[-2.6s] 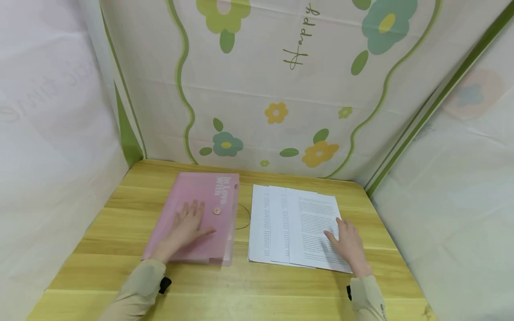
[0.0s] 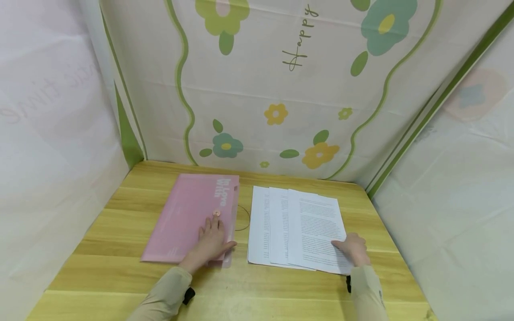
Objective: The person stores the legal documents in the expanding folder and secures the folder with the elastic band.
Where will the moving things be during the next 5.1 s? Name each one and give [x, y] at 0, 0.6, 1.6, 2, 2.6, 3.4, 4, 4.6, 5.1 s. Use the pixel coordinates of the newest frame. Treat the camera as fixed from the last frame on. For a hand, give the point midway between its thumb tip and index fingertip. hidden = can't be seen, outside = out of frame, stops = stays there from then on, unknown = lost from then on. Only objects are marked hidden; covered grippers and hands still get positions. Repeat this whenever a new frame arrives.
printed white document: [317, 230] [318, 230] [317, 230] [318, 229] [319, 224] [313, 221] [308, 220] [296, 218] [287, 214]
left hand: [226, 235] [223, 231] [223, 233] [222, 228] [215, 219] [208, 217] stops
right hand: [343, 247] [343, 245] [349, 240] [350, 238] [351, 238] [343, 236] [339, 235] [326, 232] [316, 228]

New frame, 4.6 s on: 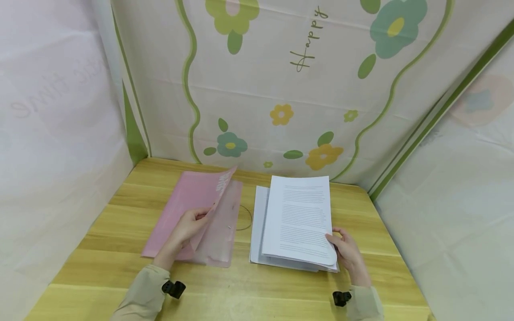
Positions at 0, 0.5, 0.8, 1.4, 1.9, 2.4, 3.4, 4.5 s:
printed white document: [300, 218] [291, 215] [285, 212] [276, 211] [266, 211] [258, 212] [246, 213] [240, 213]
right hand: [328, 234] [319, 230] [313, 228] [304, 226] [296, 225] [288, 224] [276, 224] [268, 223]

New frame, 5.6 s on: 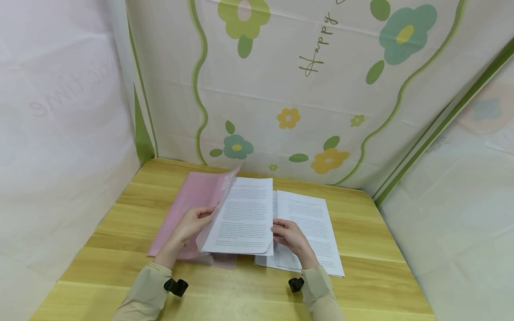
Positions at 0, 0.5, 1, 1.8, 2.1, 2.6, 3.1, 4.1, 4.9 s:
printed white document: [240, 214] [237, 213] [235, 212] [230, 211] [228, 210] [226, 210] [225, 210] [222, 211] [220, 210]
right hand: [271, 226] [267, 224] [262, 223] [256, 220] [251, 219] [245, 218] [243, 219] [236, 218] [232, 218]

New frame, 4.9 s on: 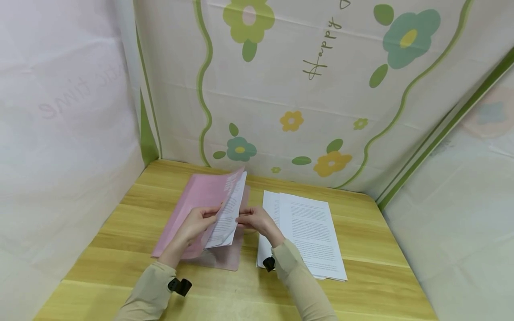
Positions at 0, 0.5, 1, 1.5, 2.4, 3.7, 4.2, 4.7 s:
right hand: [234, 219] [232, 219] [232, 220] [241, 219] [264, 221] [301, 227] [310, 231] [314, 234]

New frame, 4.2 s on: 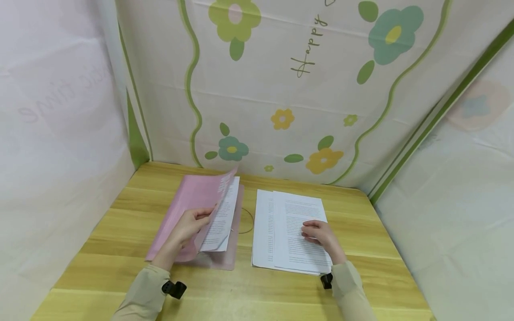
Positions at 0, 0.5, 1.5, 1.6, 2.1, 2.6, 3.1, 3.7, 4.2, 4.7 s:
right hand: [304, 229] [308, 231] [325, 236] [326, 237] [329, 240] [331, 246] stops

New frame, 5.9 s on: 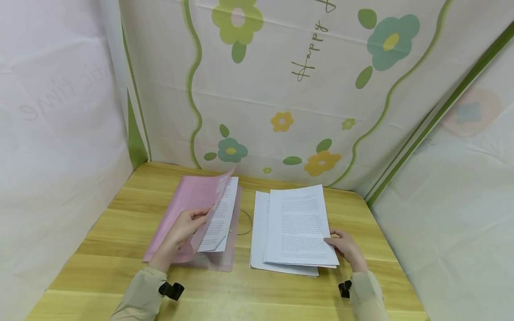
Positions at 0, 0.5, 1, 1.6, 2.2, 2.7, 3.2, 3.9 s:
printed white document: [299, 226] [298, 222] [291, 219] [287, 218] [277, 214] [271, 214] [268, 213] [262, 214]
right hand: [326, 241] [323, 239] [317, 235] [313, 234] [303, 229] [297, 227] [294, 225] [288, 225]

